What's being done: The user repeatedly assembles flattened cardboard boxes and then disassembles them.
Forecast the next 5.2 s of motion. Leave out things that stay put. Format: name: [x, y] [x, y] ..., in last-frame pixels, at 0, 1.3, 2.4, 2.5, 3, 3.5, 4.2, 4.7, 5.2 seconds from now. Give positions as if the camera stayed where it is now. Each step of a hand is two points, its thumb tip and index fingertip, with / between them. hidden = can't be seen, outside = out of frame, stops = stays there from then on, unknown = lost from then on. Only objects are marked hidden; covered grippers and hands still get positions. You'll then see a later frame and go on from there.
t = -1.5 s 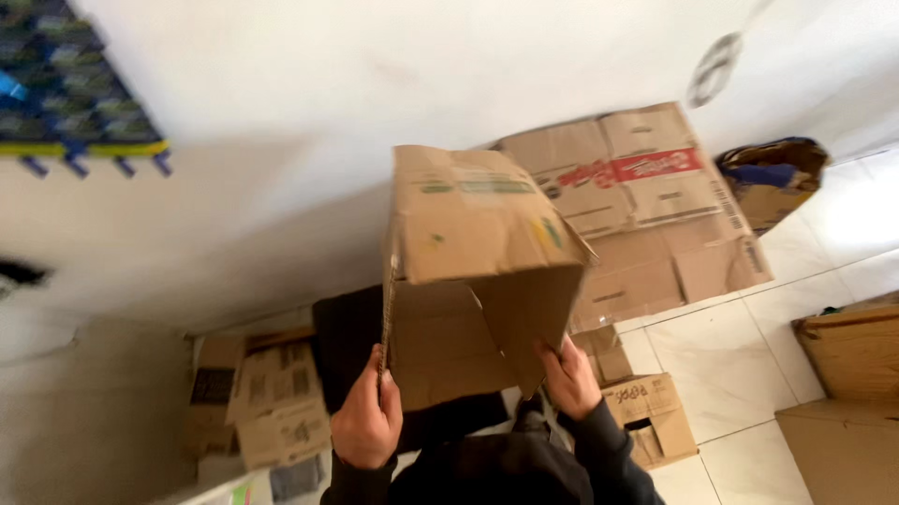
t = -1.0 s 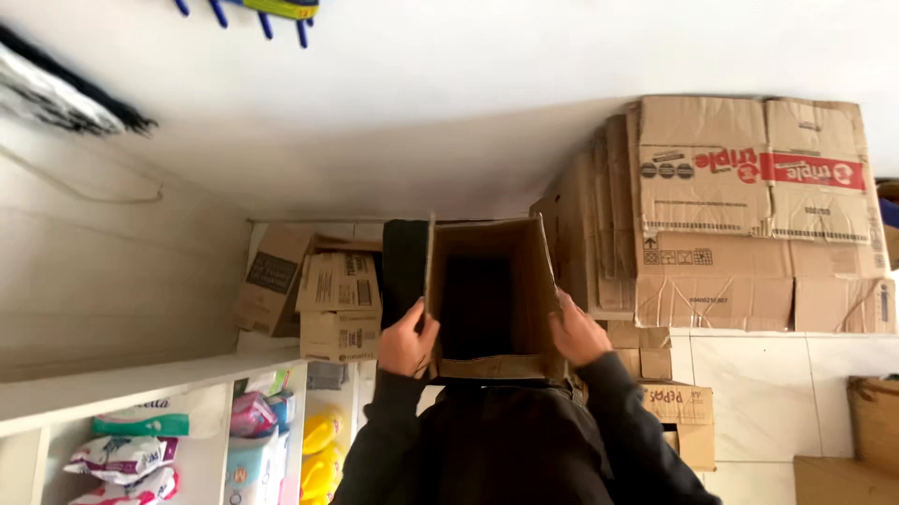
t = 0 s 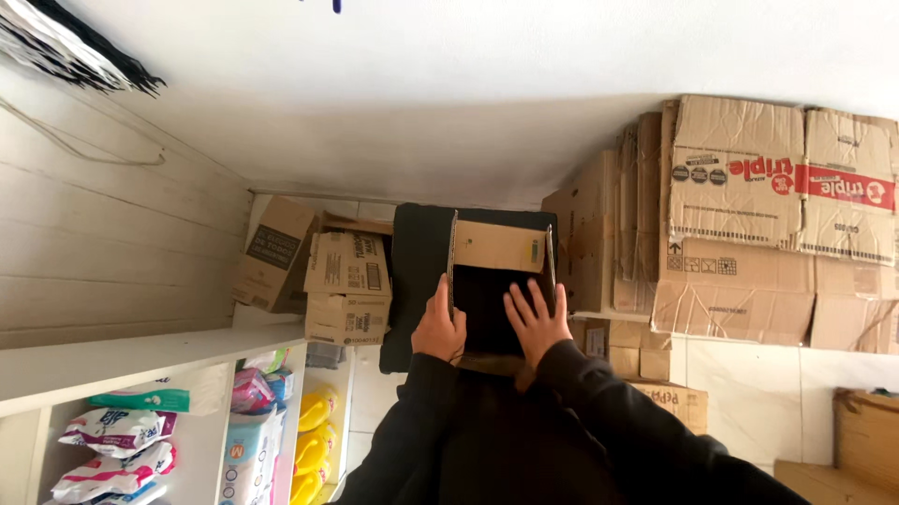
small cardboard box with green print: [501, 288] [496, 295] [496, 304] [494, 303] [497, 300] [501, 302] [513, 287] [499, 310] [499, 312]
left hand: [454, 309]/[443, 274] [506, 237]/[495, 242] [480, 327]/[491, 297] [478, 340]/[477, 298] [482, 322]/[469, 287] [478, 324]/[506, 268] [457, 265]/[453, 264] [501, 340]/[457, 302] [442, 336]/[441, 303]
right hand: [521, 392]/[509, 303] [540, 323]/[530, 276] [499, 336]/[486, 298] [493, 353]/[483, 333] [504, 379]/[519, 367] [508, 366]/[497, 337] [588, 267]/[569, 269] [511, 331]/[537, 314] [542, 270]/[567, 220]

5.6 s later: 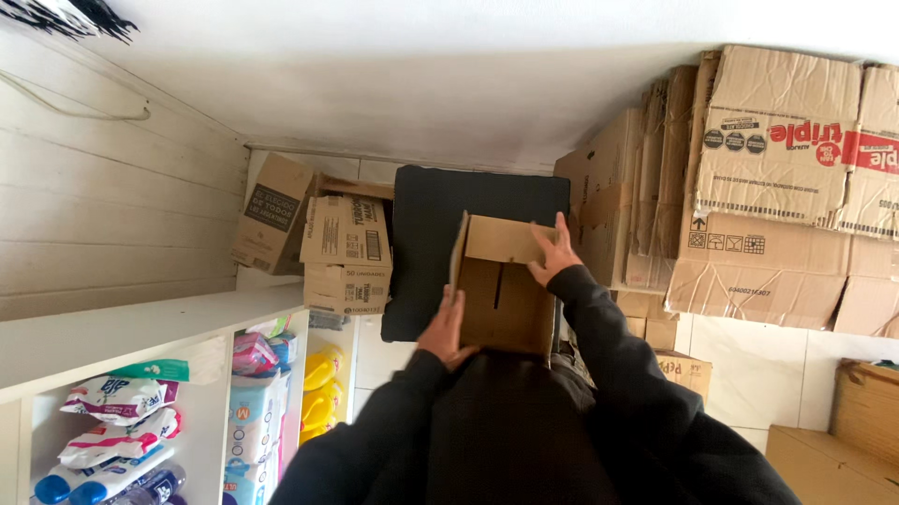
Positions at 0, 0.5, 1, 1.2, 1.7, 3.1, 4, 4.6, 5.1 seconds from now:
small cardboard box with green print: [503, 285] [500, 281] [499, 286] [498, 284] [493, 287] [493, 285] [498, 286] [533, 332] [631, 405]
left hand: [480, 357]/[466, 291] [521, 307]/[511, 267] [510, 242]/[509, 219] [504, 233]/[500, 226] [511, 247]/[500, 245] [483, 306]/[465, 283] [483, 311]/[443, 273] [508, 357]/[465, 331] [602, 415]/[555, 387]
right hand: [532, 261]/[536, 242] [528, 280]/[539, 236] [536, 285]/[530, 249] [536, 291]/[528, 254] [499, 305]/[510, 259] [499, 354]/[506, 346] [528, 315]/[552, 293] [569, 356]/[571, 338] [628, 436]/[624, 417]

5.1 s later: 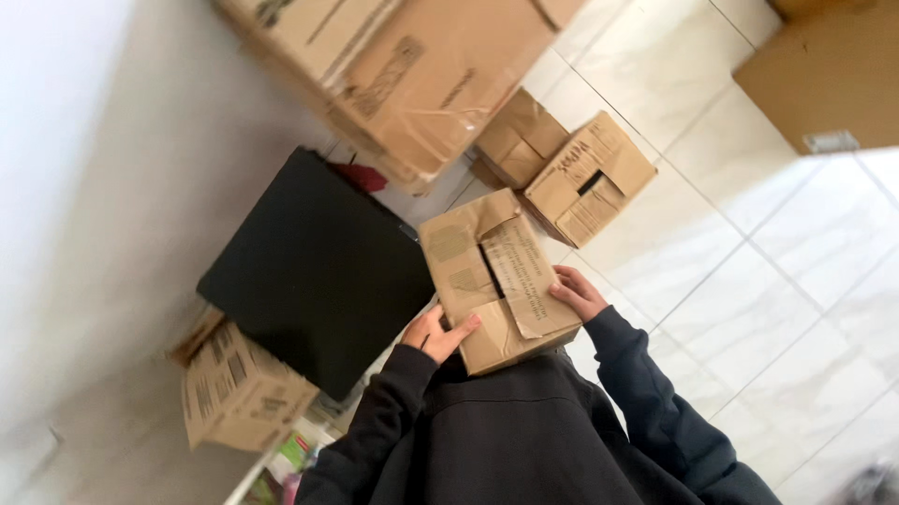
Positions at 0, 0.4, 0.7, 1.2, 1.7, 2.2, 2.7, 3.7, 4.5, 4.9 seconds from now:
small cardboard box with green print: [497, 282] [551, 208] [544, 152] [542, 124] [538, 122] [546, 131] stops
cardboard box with red Triple logo: [309, 28] [309, 28] [309, 28] [309, 28] [309, 28] [309, 28] [309, 28] [389, 128] [296, 354] [313, 343]
left hand: [485, 314]/[455, 318] [516, 238]/[490, 203] [519, 145]/[494, 142] [511, 129]/[494, 106] [519, 138]/[501, 105] [558, 199]/[545, 164] [426, 52]/[380, 8] [387, 245]/[377, 228] [272, 394]/[294, 381] [309, 371]/[280, 354]
right hand: [544, 285]/[541, 266] [564, 256]/[578, 233] [549, 191]/[559, 185] [537, 162]/[560, 159] [537, 164]/[561, 163] [545, 164]/[560, 159] [482, 135]/[477, 134] [479, 143]/[513, 143] [393, 246]/[391, 230] [405, 263]/[387, 227]

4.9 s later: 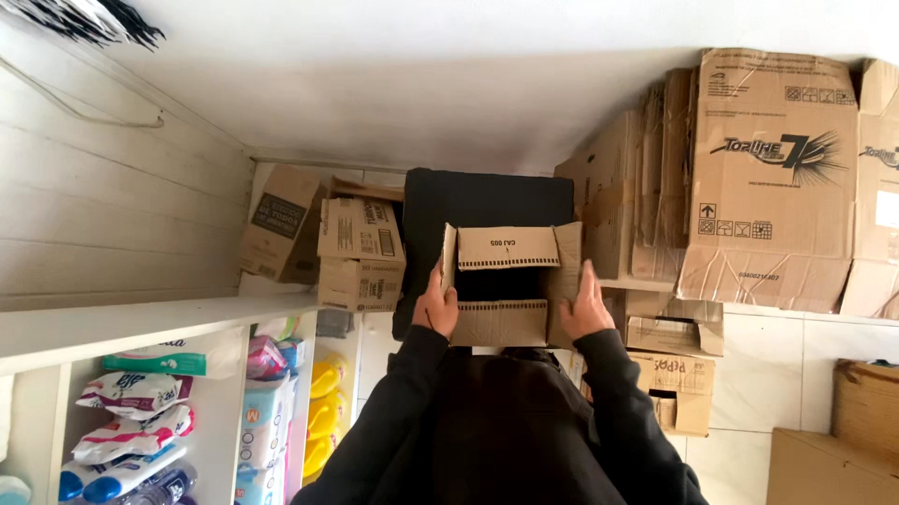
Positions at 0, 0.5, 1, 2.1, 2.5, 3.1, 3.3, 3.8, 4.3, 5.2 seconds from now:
cardboard box with red Triple logo: [508, 283] [507, 284] [497, 283] [490, 275] [490, 274] [492, 284] [491, 283] [506, 236] [499, 287] [505, 284]
left hand: [451, 291]/[442, 259] [471, 284]/[454, 254] [506, 289]/[507, 241] [493, 300]/[489, 271] [486, 295]/[475, 269] [481, 288]/[501, 245] [453, 262]/[442, 240] [408, 239]/[441, 241] [462, 296]/[450, 265] [459, 290]/[448, 261]
right hand: [562, 302]/[577, 270] [497, 316]/[497, 275] [502, 296]/[530, 250] [489, 299]/[481, 283] [492, 307]/[482, 278] [494, 318]/[486, 294] [541, 297]/[547, 281] [589, 259]/[564, 258] [520, 298]/[549, 275] [505, 286]/[501, 270]

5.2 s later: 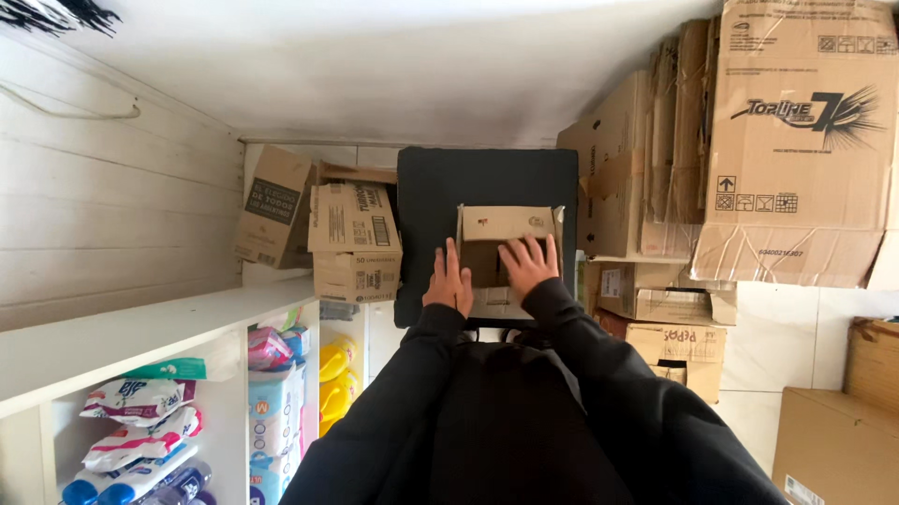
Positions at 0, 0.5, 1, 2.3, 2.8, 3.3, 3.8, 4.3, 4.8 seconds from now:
cardboard box with red Triple logo: [508, 261] [503, 264] [501, 265] [498, 284] [497, 276] [498, 275] [518, 287] [578, 338] [642, 387]
left hand: [460, 270]/[447, 239] [511, 297]/[490, 249] [504, 268]/[494, 245] [480, 283]/[497, 264] [473, 278]/[460, 260] [466, 254]/[456, 221] [494, 280]/[474, 254] [575, 319]/[556, 287] [648, 359]/[637, 340]
right hand: [509, 262]/[503, 245] [532, 279]/[552, 241] [547, 282]/[554, 240] [501, 325]/[486, 285] [491, 334]/[503, 322] [535, 296]/[536, 275] [536, 297]/[553, 288] [607, 362]/[604, 362] [653, 419]/[645, 425]

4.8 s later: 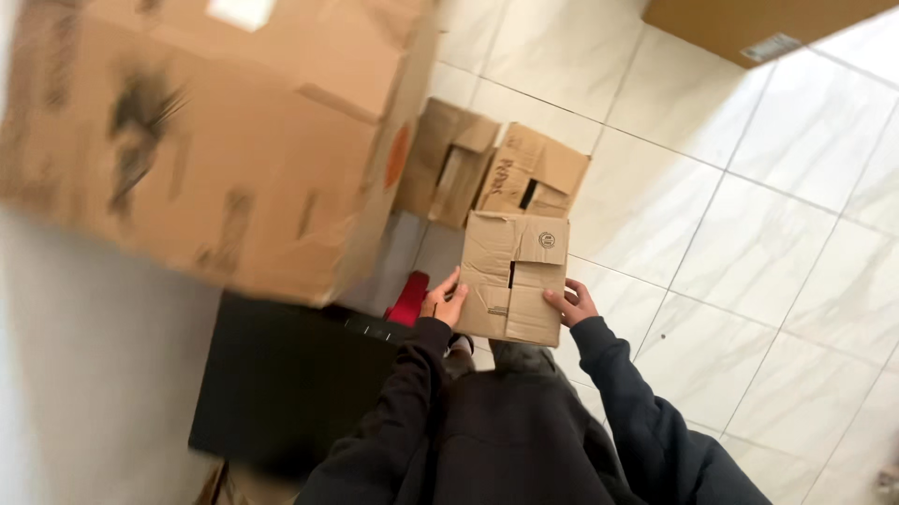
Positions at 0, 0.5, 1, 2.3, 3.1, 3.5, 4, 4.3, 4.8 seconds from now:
cardboard box with red Triple logo: [513, 278] [542, 197] [523, 194] [523, 194] [523, 194] [523, 194] [523, 194] hidden hidden
Topline 7 cardboard box: [211, 133] [211, 133] [211, 133] [211, 133] [224, 113] [229, 201] [180, 456] outside outside
left hand: [470, 283]/[459, 269] [496, 215]/[486, 200] [503, 236]/[489, 218] [370, 253]/[310, 190] [351, 240]/[329, 205] [310, 352]/[297, 328] outside outside outside
right hand: [544, 290]/[562, 278] [554, 228]/[568, 226] [540, 240]/[557, 230] [439, 249]/[435, 246] [410, 209]/[422, 193] [422, 182]/[432, 165] [379, 310]/[377, 292] [317, 357]/[319, 344] [283, 350]/[269, 339]

